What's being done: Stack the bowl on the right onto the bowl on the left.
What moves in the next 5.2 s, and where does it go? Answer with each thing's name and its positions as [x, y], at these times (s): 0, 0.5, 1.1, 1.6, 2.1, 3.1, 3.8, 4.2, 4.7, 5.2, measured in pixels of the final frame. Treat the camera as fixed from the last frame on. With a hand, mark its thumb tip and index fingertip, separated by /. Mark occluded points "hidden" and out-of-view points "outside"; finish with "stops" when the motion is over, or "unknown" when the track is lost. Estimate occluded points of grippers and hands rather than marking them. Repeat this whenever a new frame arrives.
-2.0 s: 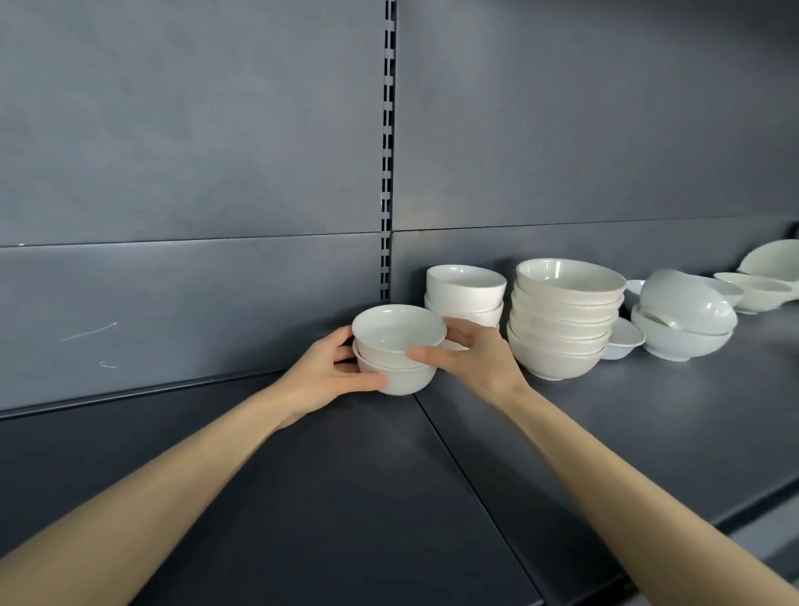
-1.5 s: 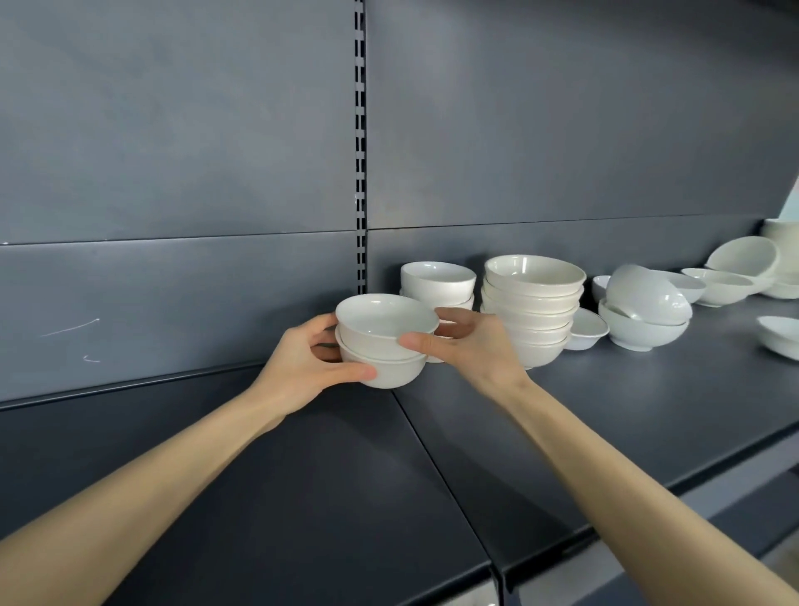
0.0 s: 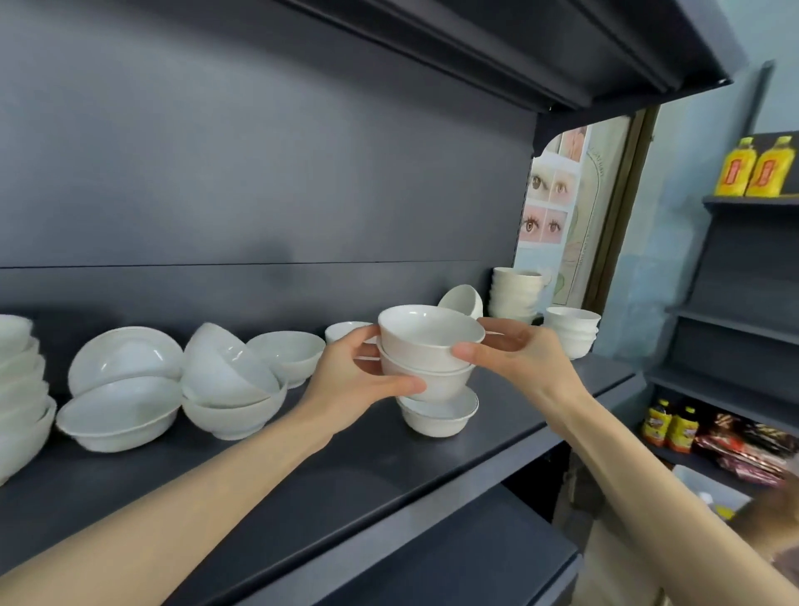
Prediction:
pair of nested white bowls: [429, 351] [505, 301] [567, 281] [582, 291] [579, 301] [578, 303] [570, 303] stops
left hand: [422, 386]/[402, 332] [502, 323]/[480, 288] [571, 298]/[543, 278] [588, 306]/[560, 289] [588, 316]/[552, 297] [586, 323]/[555, 295] [579, 321]/[546, 294] [578, 321]/[545, 301] [564, 287]/[542, 265] [535, 286]/[513, 257]
right hand: [452, 346]/[467, 326] [527, 294]/[530, 282] [591, 272]/[583, 262] [603, 284]/[598, 276] [598, 295]/[598, 287] [598, 305]/[592, 283] [591, 303]/[581, 283] [593, 302]/[579, 284] [587, 293]/[571, 271] [553, 281]/[537, 256]

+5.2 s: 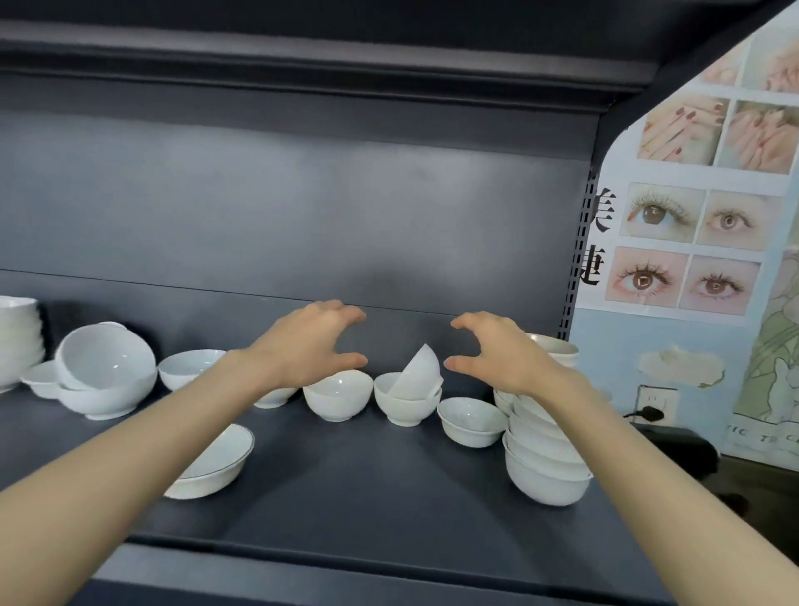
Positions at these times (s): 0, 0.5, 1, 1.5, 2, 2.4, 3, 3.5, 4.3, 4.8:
shallow dark-rimmed bowl: [212, 462] [212, 462] [212, 462] [212, 462] [185, 450] [139, 417] outside outside stops
left hand: [369, 353]/[366, 310] [220, 355]/[235, 306] [147, 417]/[169, 360] [136, 507]/[159, 438] [150, 481]/[163, 440] [100, 444]/[102, 404] outside outside outside [8, 368]/[49, 339]
right hand: [444, 357]/[450, 315] [308, 358]/[326, 316] [243, 409]/[277, 367] [186, 477]/[243, 431] [184, 469]/[206, 432] [151, 435]/[170, 398] outside/[20, 405] outside outside [57, 389]/[123, 373]

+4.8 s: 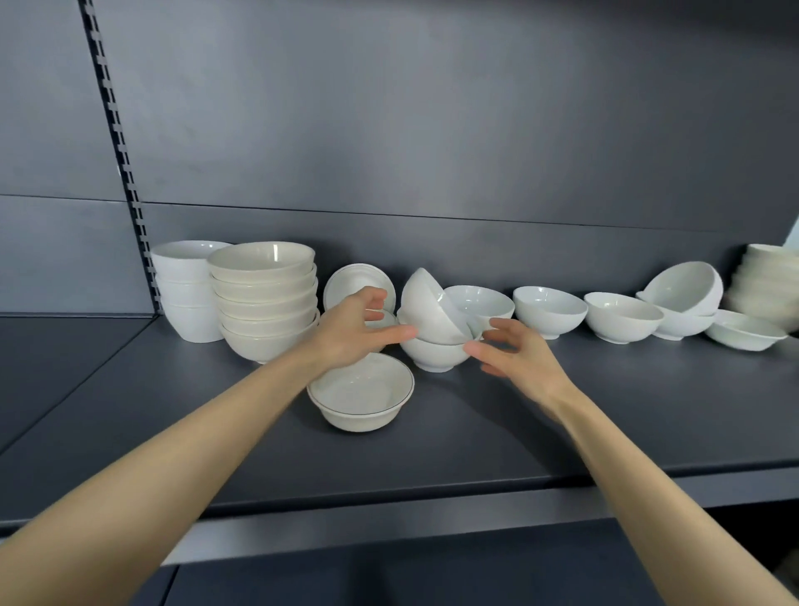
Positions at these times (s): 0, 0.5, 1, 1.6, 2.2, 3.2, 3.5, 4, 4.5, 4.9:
white footed rice bowl: [432, 307] [434, 308] [481, 319] [555, 321] stops
white footed rice bowl: [436, 354] [437, 353] [486, 366] [559, 366] [565, 362] stops
shallow dark-rimmed bowl: [357, 284] [357, 284] [357, 284] [357, 284] [357, 284] [357, 284] [357, 284] [359, 288] [380, 265] [393, 273]
left hand: [418, 328]/[390, 290] [427, 321]/[412, 299] [485, 336]/[456, 316] [562, 334]/[525, 310] [519, 320]/[492, 295] [345, 416]/[344, 367] [350, 415]/[354, 352] [346, 404]/[351, 342] stops
right hand: [465, 344]/[485, 319] [461, 339]/[460, 326] [515, 352]/[512, 338] [594, 354]/[585, 339] [584, 318]/[579, 280] [380, 327]/[391, 308] [375, 300]/[392, 283] [389, 294]/[406, 304] [410, 253]/[416, 271] [425, 267]/[425, 278]

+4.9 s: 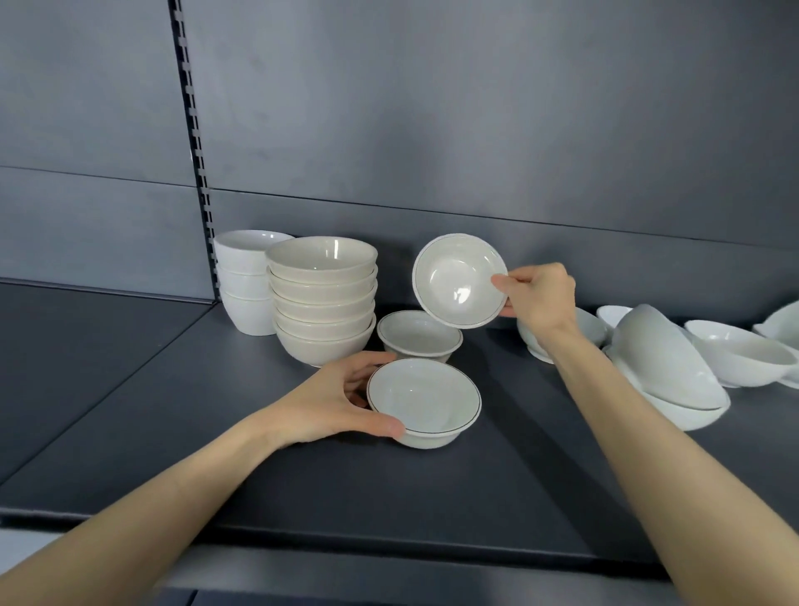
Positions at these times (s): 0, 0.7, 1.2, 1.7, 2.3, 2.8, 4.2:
shallow dark-rimmed bowl: [424, 402] [425, 402] [432, 407] [432, 407] [432, 407] [432, 407] [444, 396]
shallow dark-rimmed bowl: [459, 281] [422, 318] [423, 320] [470, 326] [474, 326] [482, 296] [453, 344]
shallow dark-rimmed bowl: [419, 336] [419, 336] [422, 349] [471, 358] [474, 358] [481, 328] [450, 379]
left hand: [401, 435]/[406, 357] [403, 424]/[391, 350] [427, 384]/[417, 356] [464, 377]/[454, 343] [450, 336]/[449, 346] [452, 323]/[454, 297] [435, 382]/[425, 353]
right hand: [497, 277]/[496, 290] [463, 316]/[463, 324] [457, 314]/[447, 318] [499, 317]/[501, 311] [483, 349]/[502, 316] [495, 319]/[502, 294] [473, 371]/[481, 329]

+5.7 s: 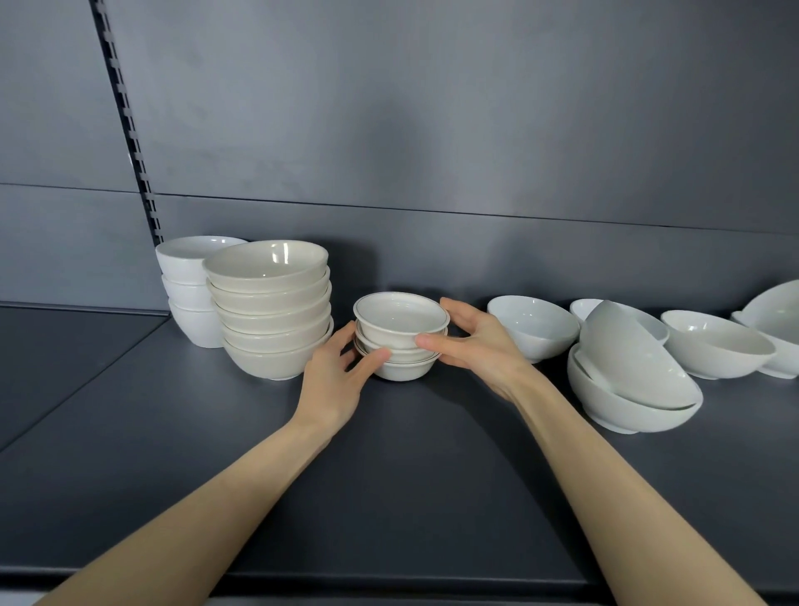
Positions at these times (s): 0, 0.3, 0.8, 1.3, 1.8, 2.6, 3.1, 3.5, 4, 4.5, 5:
white footed rice bowl: [635, 355] [635, 355] [635, 355] [635, 355] [646, 359] [656, 366] [652, 362] [644, 308] [553, 274] [540, 291] [538, 297]
white footed rice bowl: [628, 409] [628, 409] [628, 409] [628, 409] [654, 415] [662, 411] [670, 413] [658, 360] [556, 313] [539, 325] [539, 333]
white footed rice bowl: [534, 326] [534, 326] [534, 326] [534, 326] [534, 326] [534, 326] [534, 326] [534, 326] [534, 326] [534, 326] [540, 353]
left hand: [387, 347]/[380, 320] [388, 350]/[380, 322] [393, 400]/[386, 376] [596, 454]/[555, 378] [676, 431]/[618, 353] [668, 433]/[607, 358] [645, 430]/[632, 368] [673, 385]/[601, 323] [557, 324]/[521, 281] [544, 340]/[508, 295] [566, 361]/[503, 302]
right hand: [415, 335]/[430, 296] [414, 339]/[439, 293] [463, 352]/[476, 313] [701, 390]/[703, 360] [667, 386]/[664, 378] [692, 376]/[669, 364] [704, 396]/[670, 347] [697, 341]/[668, 299] [584, 293]/[575, 271] [565, 310]/[559, 291] [564, 312]/[561, 292]

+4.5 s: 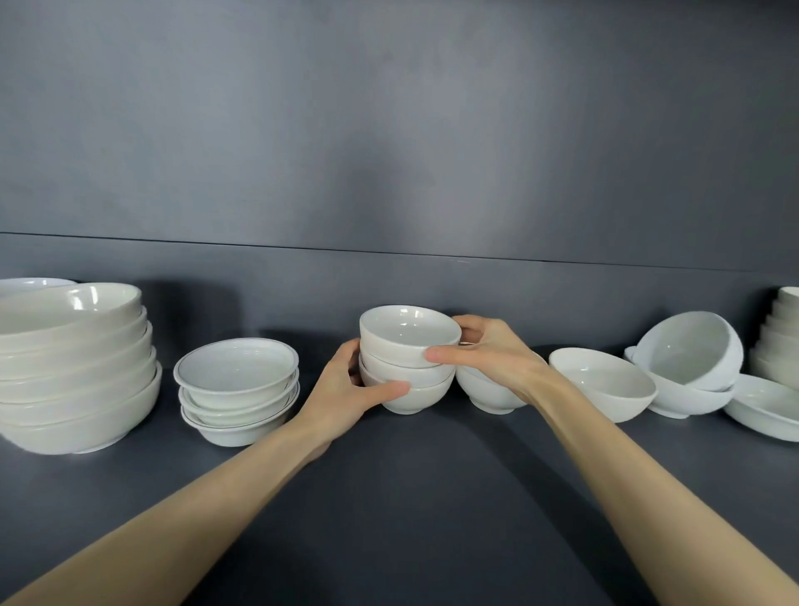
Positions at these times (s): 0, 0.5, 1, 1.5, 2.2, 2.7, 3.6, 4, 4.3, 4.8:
white footed rice bowl: [409, 334] [401, 342] [399, 358] [426, 322] [518, 305] [513, 317] [496, 320] stops
white footed rice bowl: [406, 372] [399, 382] [395, 405] [420, 367] [515, 340] [510, 352] [490, 354] stops
white footed rice bowl: [408, 396] [400, 407] [394, 432] [419, 398] [514, 364] [509, 372] [487, 376] stops
cream footed rice bowl: [604, 382] [604, 382] [604, 382] [604, 382] [604, 382] [604, 382] [604, 382] [604, 382] [604, 382] [635, 360]
left hand: [408, 389]/[380, 338] [415, 417]/[367, 347] [411, 447]/[364, 360] [433, 404]/[386, 324] [541, 367]/[481, 308] [537, 386]/[479, 321] [515, 405]/[457, 339] [590, 458]/[555, 413] [615, 434]/[546, 377] [632, 395]/[596, 355]
right hand: [426, 356]/[428, 333] [421, 359]/[428, 335] [417, 385]/[428, 347] [450, 346]/[454, 314] [539, 320]/[540, 301] [539, 334]/[536, 313] [556, 344]/[554, 315] [662, 386]/[668, 366] [642, 405]/[646, 382] [677, 378]/[702, 354]

